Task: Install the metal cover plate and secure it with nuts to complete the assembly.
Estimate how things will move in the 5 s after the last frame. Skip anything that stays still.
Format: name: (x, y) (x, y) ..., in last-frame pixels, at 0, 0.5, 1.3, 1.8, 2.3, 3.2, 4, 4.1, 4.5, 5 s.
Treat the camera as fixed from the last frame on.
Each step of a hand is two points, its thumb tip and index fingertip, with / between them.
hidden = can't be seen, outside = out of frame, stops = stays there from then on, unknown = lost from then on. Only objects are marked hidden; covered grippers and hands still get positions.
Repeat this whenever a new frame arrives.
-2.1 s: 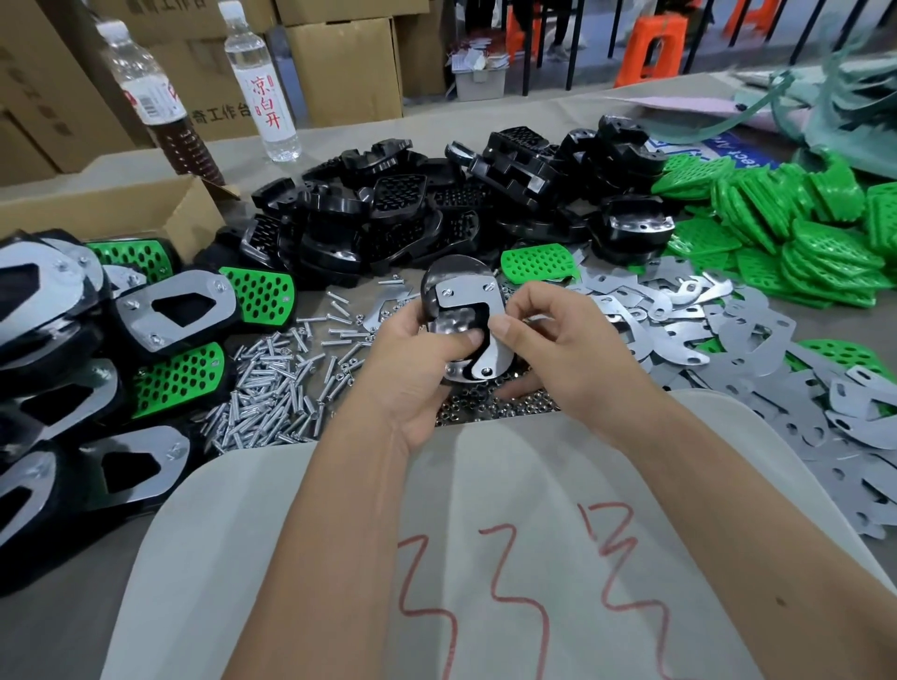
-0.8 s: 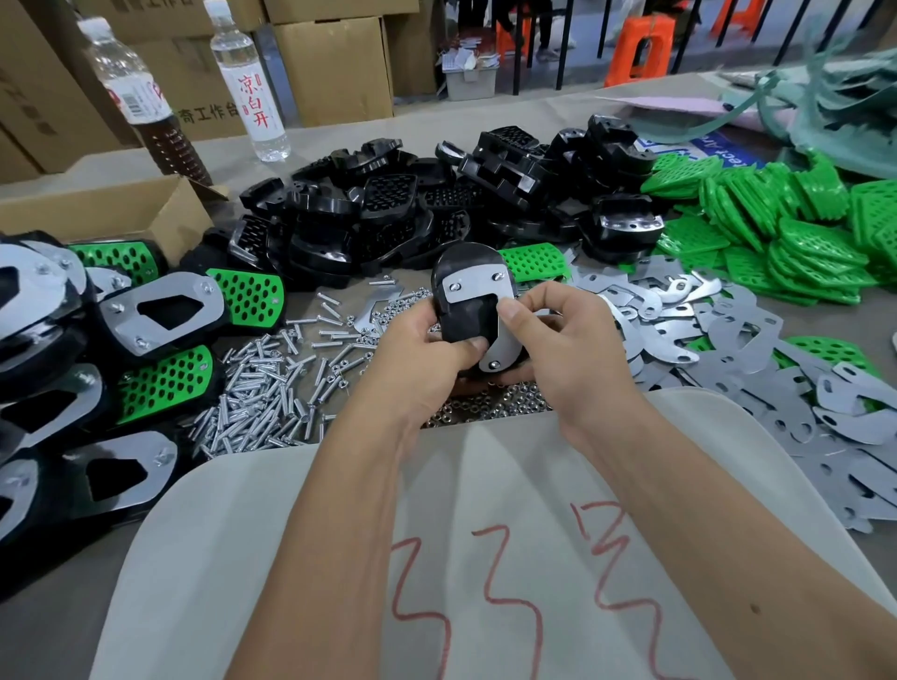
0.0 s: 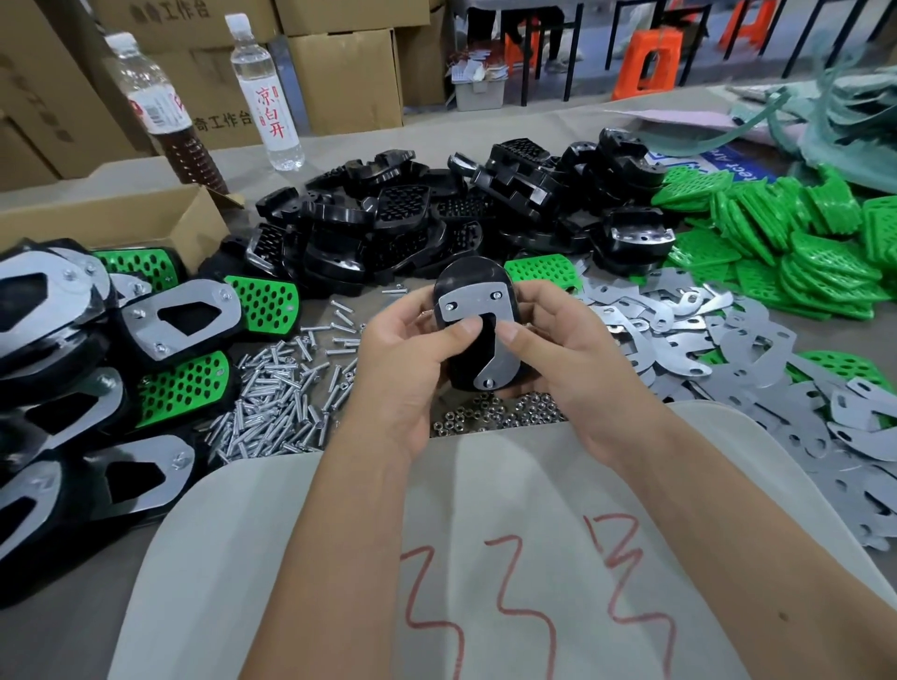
black pedal with metal plate: (476, 324) (487, 330) (459, 307) (462, 316) (582, 240) (596, 250) (491, 303) (488, 304) (476, 320) (490, 302)
left hand: (477, 328)/(472, 292) (470, 329)/(473, 312) (457, 297)/(442, 293) (460, 305)/(450, 311) (497, 282)/(507, 271) (465, 325)/(493, 321) (452, 322)/(416, 282) (456, 322)/(419, 269) (460, 324)/(417, 297) (480, 303)/(449, 312)
right hand: (499, 322)/(487, 303) (499, 327)/(506, 317) (485, 354)/(477, 329) (486, 354)/(478, 338) (580, 287)/(580, 275) (594, 279)/(601, 273) (521, 334)/(504, 321) (520, 337)/(500, 323) (510, 351)/(497, 336) (511, 342)/(498, 320)

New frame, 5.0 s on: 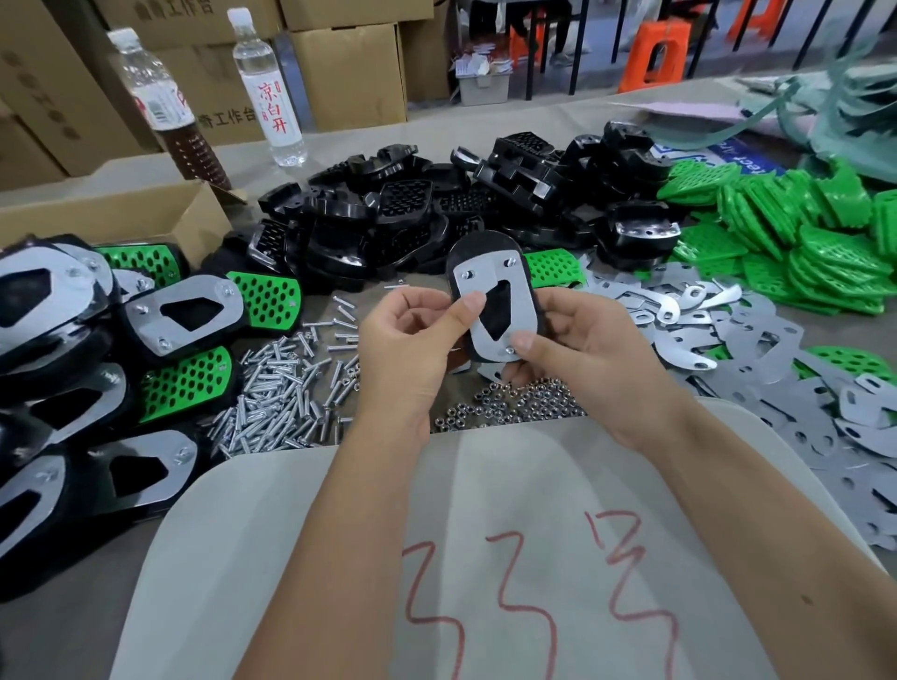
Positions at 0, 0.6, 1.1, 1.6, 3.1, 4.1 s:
black pedal with metal plate: (492, 297) (471, 298) (410, 308) (471, 346) (483, 344) (490, 343)
curved metal cover plate: (476, 314) (457, 312) (403, 322) (453, 357) (463, 358) (469, 360)
left hand: (482, 299)/(450, 308) (459, 295)/(465, 297) (410, 300)/(402, 301) (472, 328)/(463, 335) (488, 325)/(487, 321) (493, 325)/(488, 322)
right hand: (513, 337)/(500, 316) (504, 327)/(477, 301) (486, 382)/(476, 396) (516, 319)/(512, 306) (501, 314)/(510, 300) (506, 310)/(516, 297)

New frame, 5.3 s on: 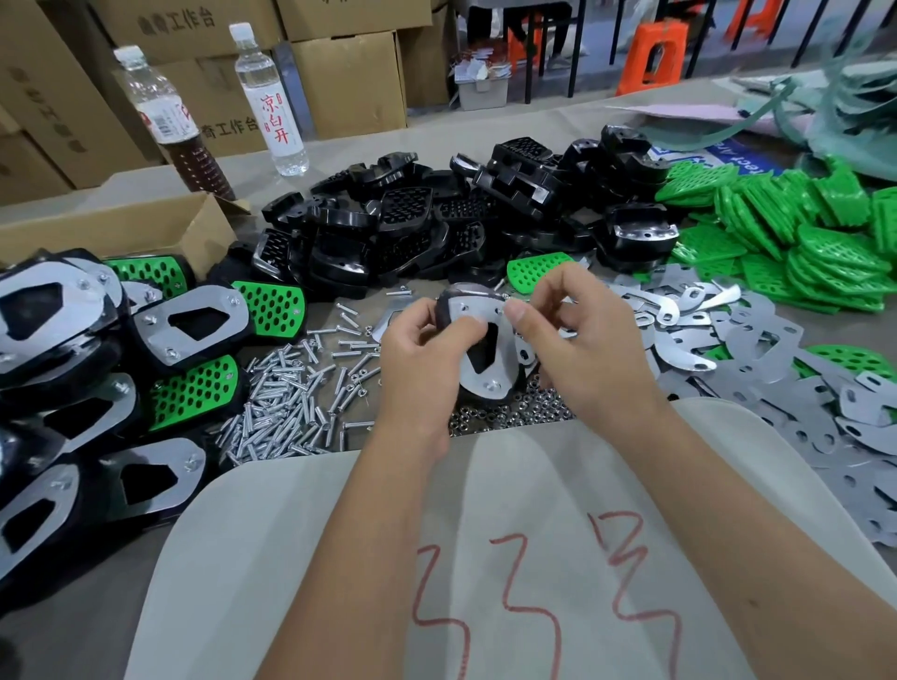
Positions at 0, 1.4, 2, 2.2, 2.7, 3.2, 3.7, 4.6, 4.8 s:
black pedal with metal plate: (481, 344) (438, 332) (386, 324) (392, 326) (483, 369) (477, 387) (481, 391) (478, 386) (477, 385)
curved metal cover plate: (467, 362) (430, 354) (379, 343) (384, 346) (461, 387) (454, 396) (456, 396) (451, 390) (449, 390)
small steel nut: hidden hidden hidden hidden (478, 329) (486, 343) (490, 349) (484, 339) (484, 340)
left hand: (485, 323)/(477, 325) (445, 314)/(437, 312) (388, 306)/(381, 315) (394, 308)/(378, 318) (482, 348)/(467, 358) (492, 365)/(478, 372) (494, 365)/(490, 377) (485, 359)/(481, 367) (483, 358)/(474, 363)
right hand: (509, 304)/(537, 320) (479, 319)/(502, 343) (454, 393)/(478, 380) (465, 383)/(479, 384) (484, 332)/(487, 326) (492, 349)/(486, 344) (490, 358)/(497, 345) (489, 345)/(491, 339) (488, 349)/(490, 335)

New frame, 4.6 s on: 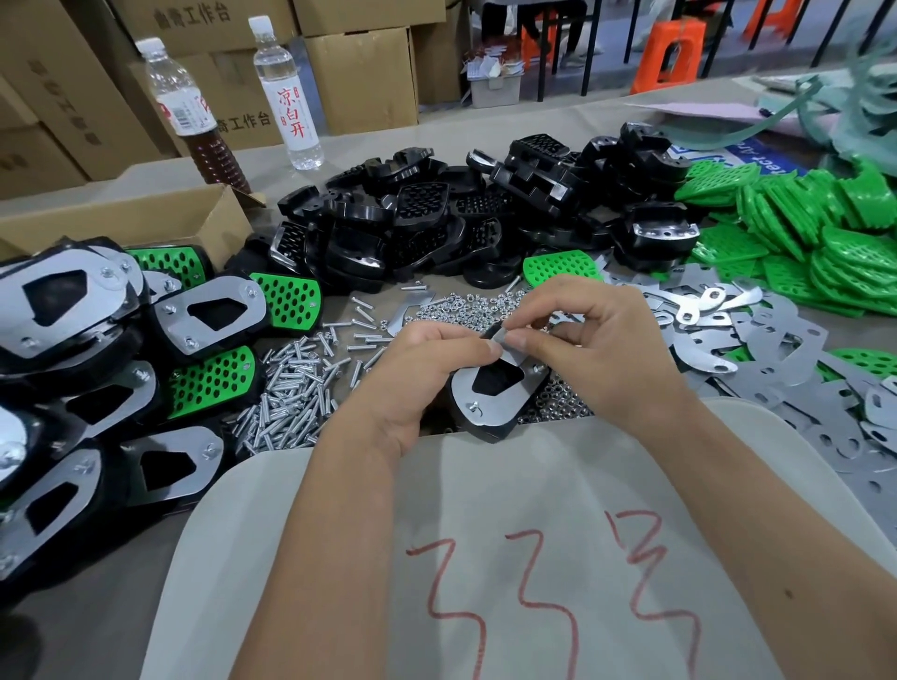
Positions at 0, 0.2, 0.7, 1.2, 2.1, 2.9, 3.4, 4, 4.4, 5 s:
black pedal with metal plate: (495, 381) (494, 381) (494, 384) (492, 381) (490, 380) (479, 367) (482, 364) (493, 375) (518, 326) (510, 272)
curved metal cover plate: (468, 386) (466, 385) (465, 389) (461, 384) (459, 385) (445, 368) (448, 367) (482, 385) (534, 350) (463, 315)
left hand: (503, 355)/(498, 363) (501, 354)/(491, 359) (505, 360)/(503, 364) (500, 354)/(492, 367) (498, 356)/(491, 370) (483, 340)/(494, 348) (488, 342)/(490, 350) (490, 344)/(461, 368) (534, 319)/(528, 308) (496, 311)/(505, 256)
right hand: (507, 341)/(509, 334) (506, 345)/(509, 331) (509, 348)/(507, 335) (506, 348)/(513, 331) (503, 345)/(521, 325) (515, 346)/(507, 306) (525, 302)/(536, 327) (501, 316)/(507, 333) (543, 268)/(545, 315) (539, 261)/(538, 318)

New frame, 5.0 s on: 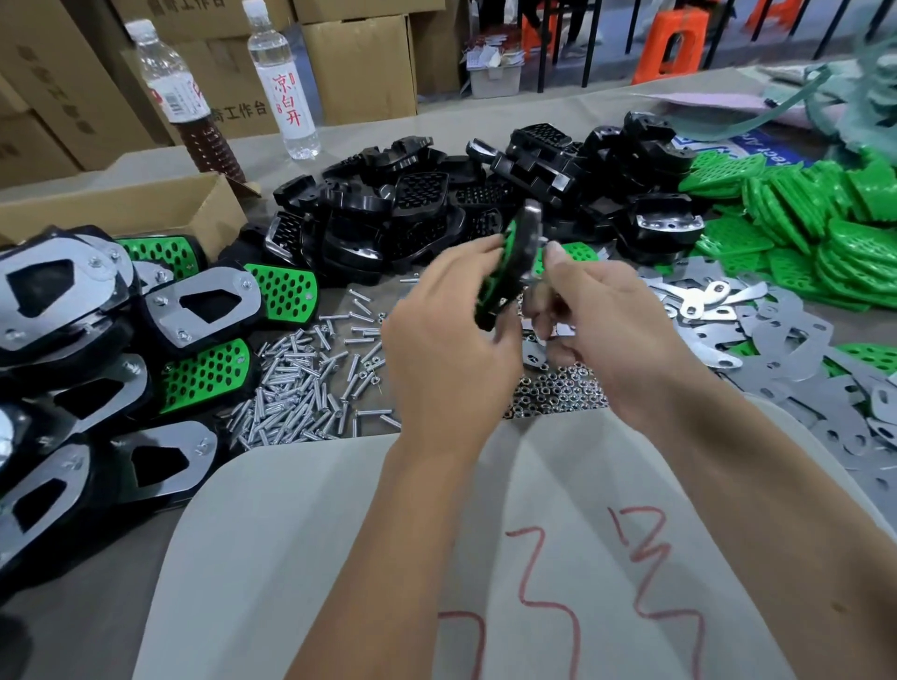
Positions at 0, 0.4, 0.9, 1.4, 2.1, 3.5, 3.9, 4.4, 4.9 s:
black pedal with metal plate: (512, 264) (431, 276) (471, 304) (472, 302) (485, 318) (478, 315) (482, 316) (462, 300) (451, 302)
curved metal cover plate: (463, 308) (425, 289) (464, 316) (466, 314) (472, 327) (468, 321) (473, 323) (453, 313) (442, 315)
small steel nut: hidden (411, 247) (472, 268) (472, 266) (499, 286) (492, 282) (498, 283) (463, 263) (446, 267)
small steel nut: hidden (390, 272) (445, 284) (445, 283) (467, 289) (462, 285) (466, 287) (433, 279) (417, 286)
small steel nut: hidden hidden (507, 329) (509, 328) (492, 344) (491, 341) (496, 342) (487, 319) (477, 316)
left hand: (497, 304)/(507, 248) (424, 292)/(419, 286) (466, 308)/(455, 296) (477, 308)/(453, 296) (479, 311)/(487, 302) (474, 309)/(479, 299) (478, 311)/(480, 300) (455, 296)/(458, 297) (442, 300)/(444, 300)
right hand: (541, 253)/(540, 311) (508, 375)/(509, 382) (508, 328)/(516, 323) (517, 331)/(509, 322) (500, 343)/(498, 346) (490, 348)/(500, 343) (494, 348)/(508, 350) (499, 326)/(499, 306) (519, 302)/(575, 350)

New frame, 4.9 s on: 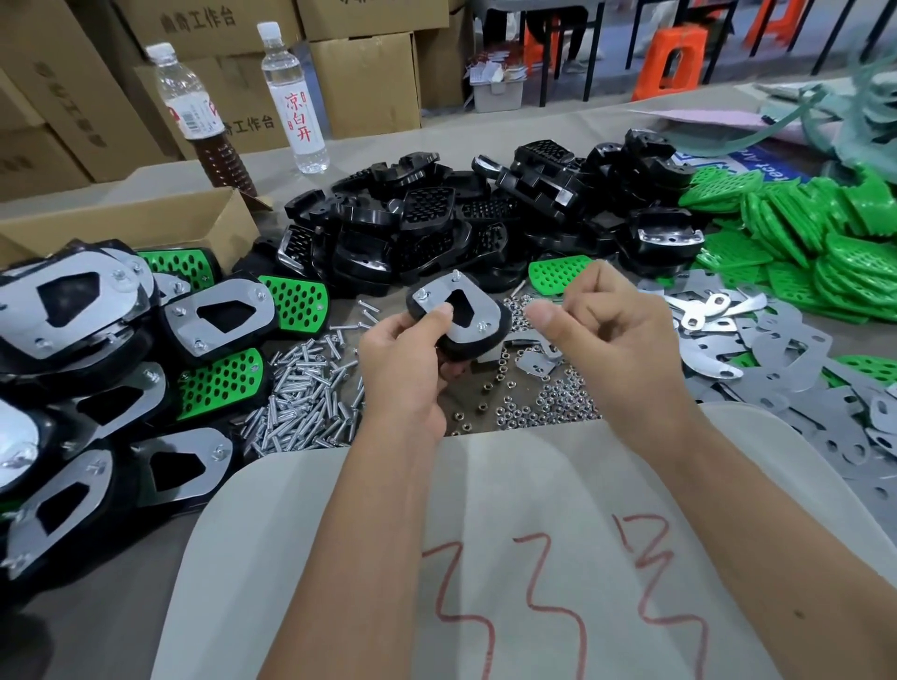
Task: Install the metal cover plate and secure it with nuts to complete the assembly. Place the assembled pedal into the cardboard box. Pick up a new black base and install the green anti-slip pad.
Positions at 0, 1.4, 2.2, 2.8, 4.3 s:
black pedal with metal plate: (458, 313) (483, 302) (126, 247) outside hidden
curved metal cover plate: (450, 325) (483, 296) (119, 234) hidden hidden
small steel nut: (454, 279) (486, 267) hidden hidden hidden
small steel nut: (426, 297) (473, 284) hidden hidden hidden
left hand: (450, 311)/(451, 311) (501, 298)/(460, 313) (138, 280)/(101, 260) outside (439, 291)/(445, 196)
right hand: (526, 314)/(579, 360) (539, 307)/(548, 338) (198, 288)/(187, 246) outside (451, 201)/(461, 246)

